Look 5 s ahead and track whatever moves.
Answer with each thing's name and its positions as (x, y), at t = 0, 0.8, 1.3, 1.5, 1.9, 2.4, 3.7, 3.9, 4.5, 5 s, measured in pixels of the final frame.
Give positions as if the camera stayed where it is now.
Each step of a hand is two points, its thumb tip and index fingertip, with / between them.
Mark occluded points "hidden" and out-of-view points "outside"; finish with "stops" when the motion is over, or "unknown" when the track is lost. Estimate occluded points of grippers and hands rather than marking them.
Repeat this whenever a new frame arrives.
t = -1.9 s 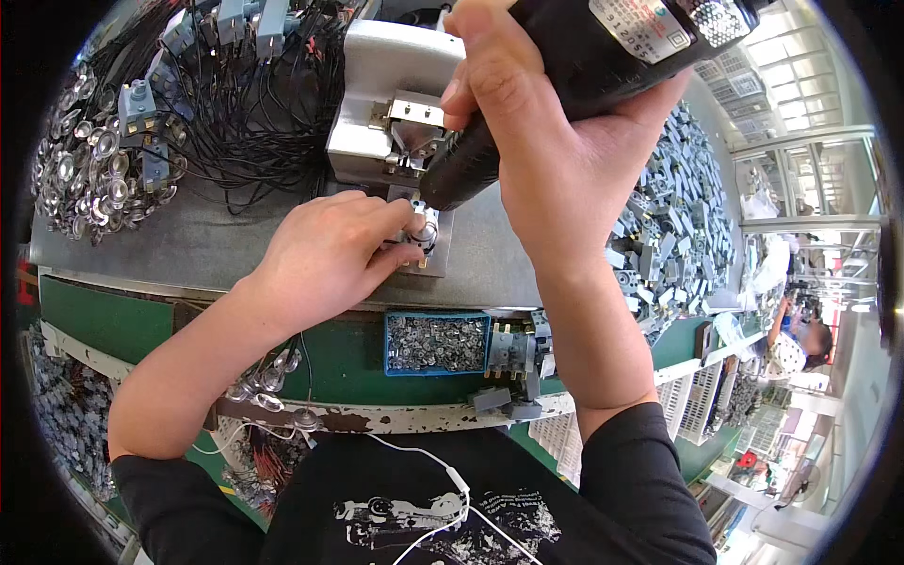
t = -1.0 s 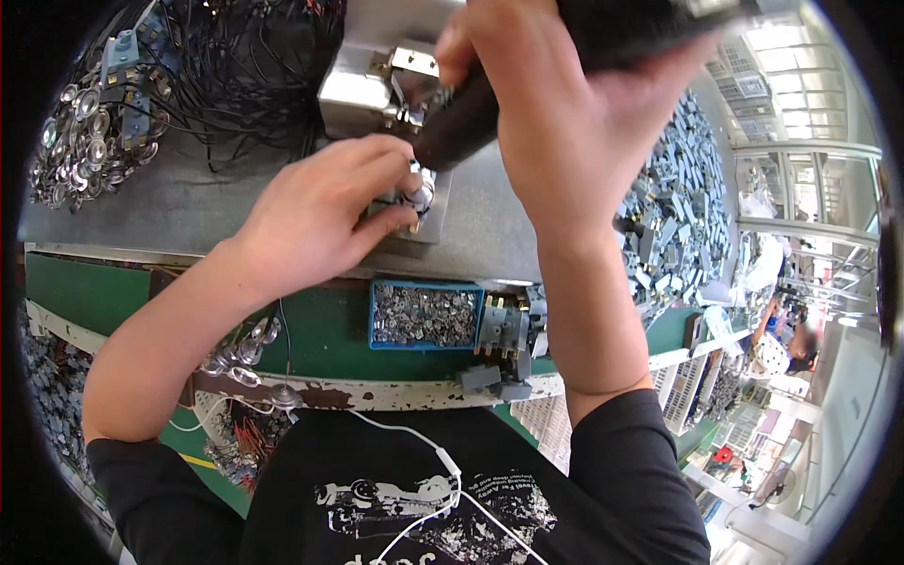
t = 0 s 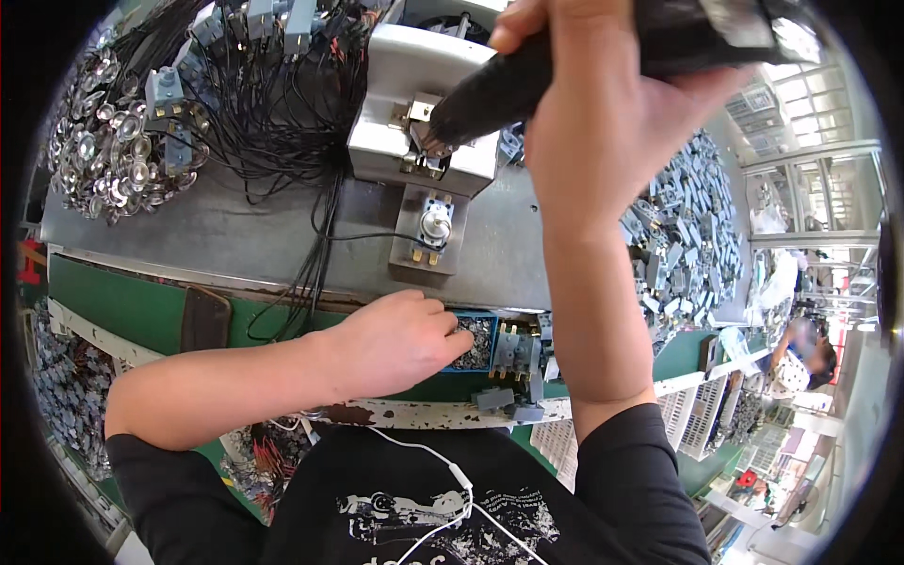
black electric screwdriver: (600, 49) (637, 138) (636, 160) (619, 151) (589, 141) (663, 161) (646, 107) stops
blue-grey thermostat housing: (434, 227) (434, 227) (434, 227) (434, 227) (434, 227) (428, 248) hidden hidden hidden hidden
round metal capsule with black lead: (436, 223) (436, 223) (436, 223) (436, 223) (430, 240) (424, 259) hidden hidden hidden hidden
round metal capsule with black lead: hidden hidden hidden hidden hidden hidden (384, 415) (390, 412) (512, 303) (503, 279)
left hand: (432, 355)/(440, 347) (421, 252)/(417, 244) (423, 250)/(415, 227) (421, 249)/(415, 223) (426, 250)/(429, 208) (407, 273)/(440, 237) (339, 322)/(358, 305) (347, 325)/(367, 306) (401, 292)/(432, 271) (387, 291)/(409, 265)
right hand: outside (509, 53)/(589, 19) (552, 89)/(568, 65) (515, 101)/(524, 83) (468, 121)/(482, 71) (567, 90)/(600, 38) (434, 257)/(435, 197) (439, 257)/(440, 201) (489, 315)/(467, 268) (479, 296)/(476, 252)

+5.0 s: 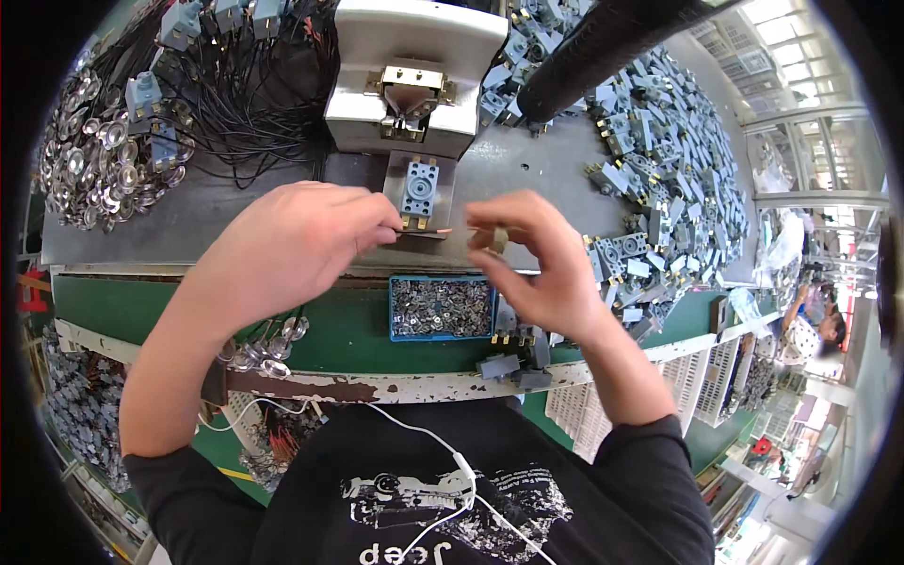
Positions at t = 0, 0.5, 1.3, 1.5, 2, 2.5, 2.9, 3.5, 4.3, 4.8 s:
black electric screwdriver: (629, 25) (629, 25) (629, 25) (629, 25) (629, 25) (629, 25) (629, 25) (641, 60) outside (575, 18)
round metal capsule with black lead: (496, 239) (467, 222) (436, 245) (449, 254) (442, 242) (406, 262) (416, 194) stops
left hand: (377, 261)/(398, 232) (365, 230)/(384, 212) (379, 256)/(395, 242) (383, 262)/(391, 251) (380, 248)/(400, 253) (385, 297)/(401, 269) (395, 216)/(408, 189) (401, 214)/(402, 191) stops
right hand: (472, 259)/(464, 213) (466, 231)/(438, 199) (444, 254)/(424, 230) (452, 288)/(435, 233) (450, 254)/(424, 225) (447, 250)/(447, 194) (586, 161)/(648, 101) outside outside outside

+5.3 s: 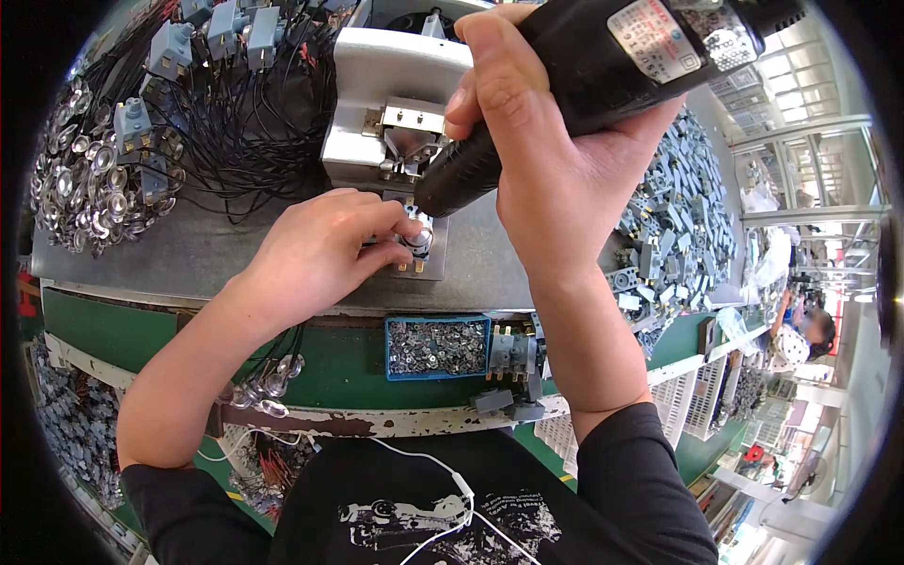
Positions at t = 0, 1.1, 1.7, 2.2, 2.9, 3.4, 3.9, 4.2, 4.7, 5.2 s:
black electric screwdriver: (579, 85) (573, 130) (592, 43) (519, 8) (635, 158) (619, 160) (559, 102) (570, 134) (638, 158) (610, 85)
blue-grey thermostat housing: (415, 236) (415, 236) (415, 236) (415, 236) (415, 236) (415, 236) (415, 236) (415, 236) (416, 257) (408, 240)
round metal capsule with black lead: (418, 239) (410, 243) (410, 243) (410, 243) (410, 243) (410, 243) (410, 243) (410, 243) (415, 262) (392, 258)
left hand: (400, 258)/(399, 234) (413, 262)/(414, 240) (410, 361)/(413, 355) (430, 367)/(433, 361) (407, 254)/(398, 236) (410, 256)/(409, 220) (406, 261)/(409, 212) (414, 256)/(417, 211) (403, 283)/(421, 245) (377, 260)/(407, 222)
right hand: (410, 42)/outside (528, 90)/(590, 53) outside outside (492, 131)/(610, 65) (472, 178)/(577, 98) (442, 71)/(466, 64) (436, 93)/(445, 94) (673, 46)/(613, 38) (758, 171)/(800, 152)

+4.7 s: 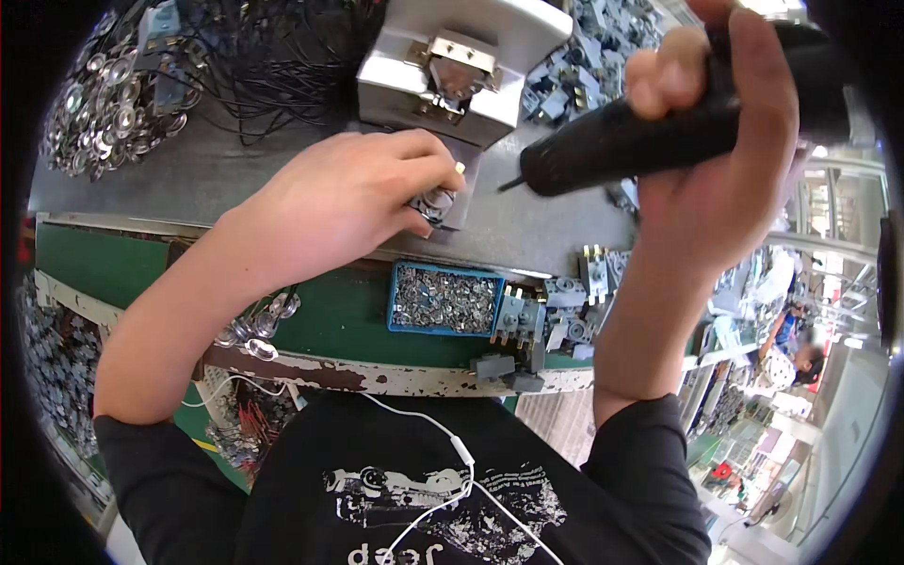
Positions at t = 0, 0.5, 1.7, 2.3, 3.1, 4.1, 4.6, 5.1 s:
black electric screwdriver: (692, 120) (666, 53) stops
blue-grey thermostat housing: (438, 198) (433, 173) hidden hidden hidden hidden hidden hidden
round metal capsule with black lead: (435, 203) (416, 190) hidden hidden hidden hidden hidden hidden
round metal capsule with black lead: hidden hidden (352, 376) (403, 306) (479, 206) (479, 245) (433, 254) (440, 183)
left hand: (418, 225)/(443, 188) (397, 194)/(438, 154) (333, 289)/(349, 274) (381, 262)/(400, 246) (392, 207)/(405, 182) (389, 235)/(425, 232) (387, 284)/(397, 269) (414, 196)/(426, 174)
right hand: (740, 24)/(682, 8) (788, 170)/(827, 165) (434, 220)/(426, 180) (440, 313)/(416, 278) (490, 202)/(464, 163) (473, 262)/(454, 214) (428, 295)/(421, 262) (650, 164)/(711, 112)

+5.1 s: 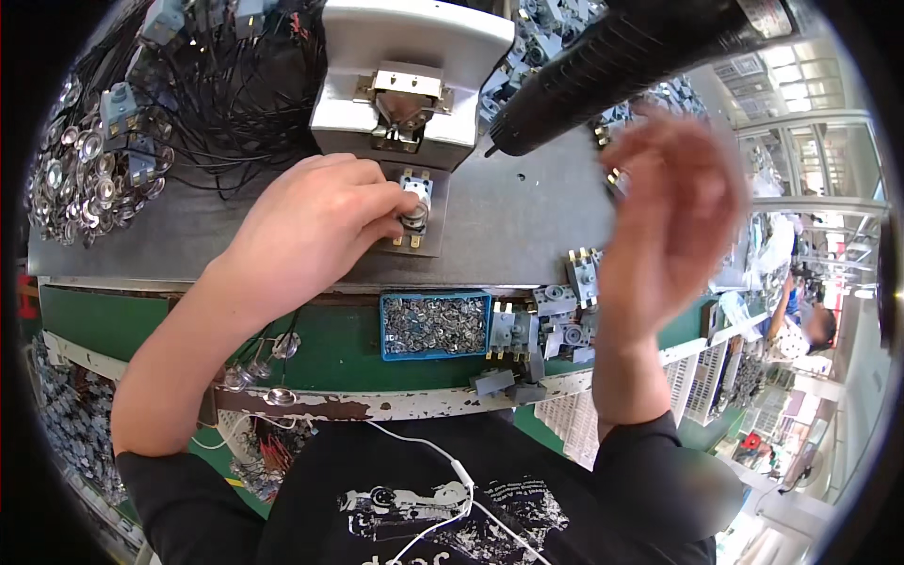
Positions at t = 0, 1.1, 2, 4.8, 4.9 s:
black electric screwdriver: (636, 49) outside outside (479, 30) (458, 29)
left hand: (391, 230)/(399, 207) (404, 232)/(396, 210) (403, 233)/(395, 209) (414, 345)/(419, 339) (415, 345)/(421, 339)

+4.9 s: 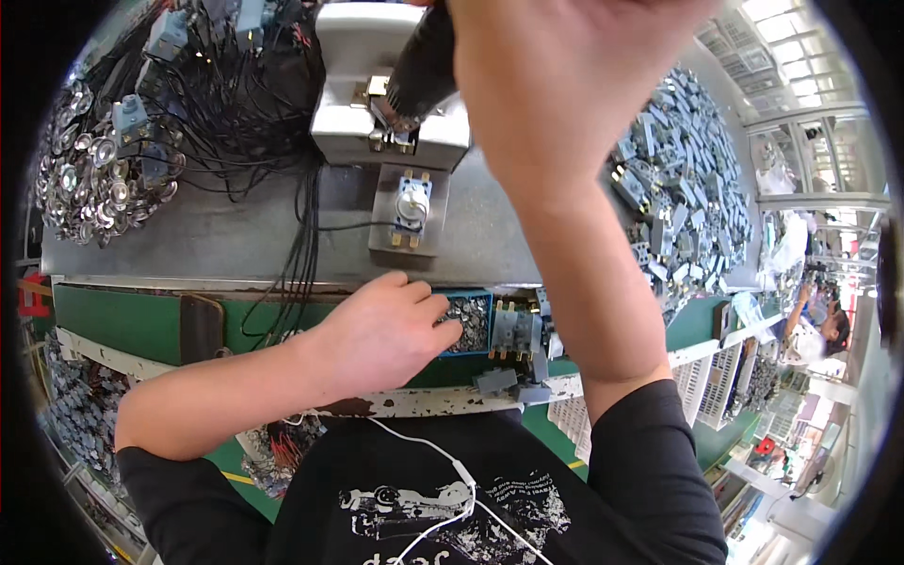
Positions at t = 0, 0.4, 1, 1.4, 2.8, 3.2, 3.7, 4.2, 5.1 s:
black electric screwdriver: (445, 28) outside (615, 45) (617, 68) (639, 152) (657, 160) (634, 161) (600, 107) outside
left hand: (420, 342)/(425, 336) (405, 345)/(411, 339) (418, 348)/(425, 341) (413, 331)/(421, 323) (407, 232)/(409, 196) (410, 233)/(414, 189) (411, 232)/(414, 188) (410, 234)/(406, 199) (412, 240)/(405, 230)
right hand: outside outside (525, 10)/outside (552, 31)/(597, 1) (584, 64)/(664, 5) (609, 91)/(786, 62) (521, 100)/(589, 54) (450, 71)/outside unknown

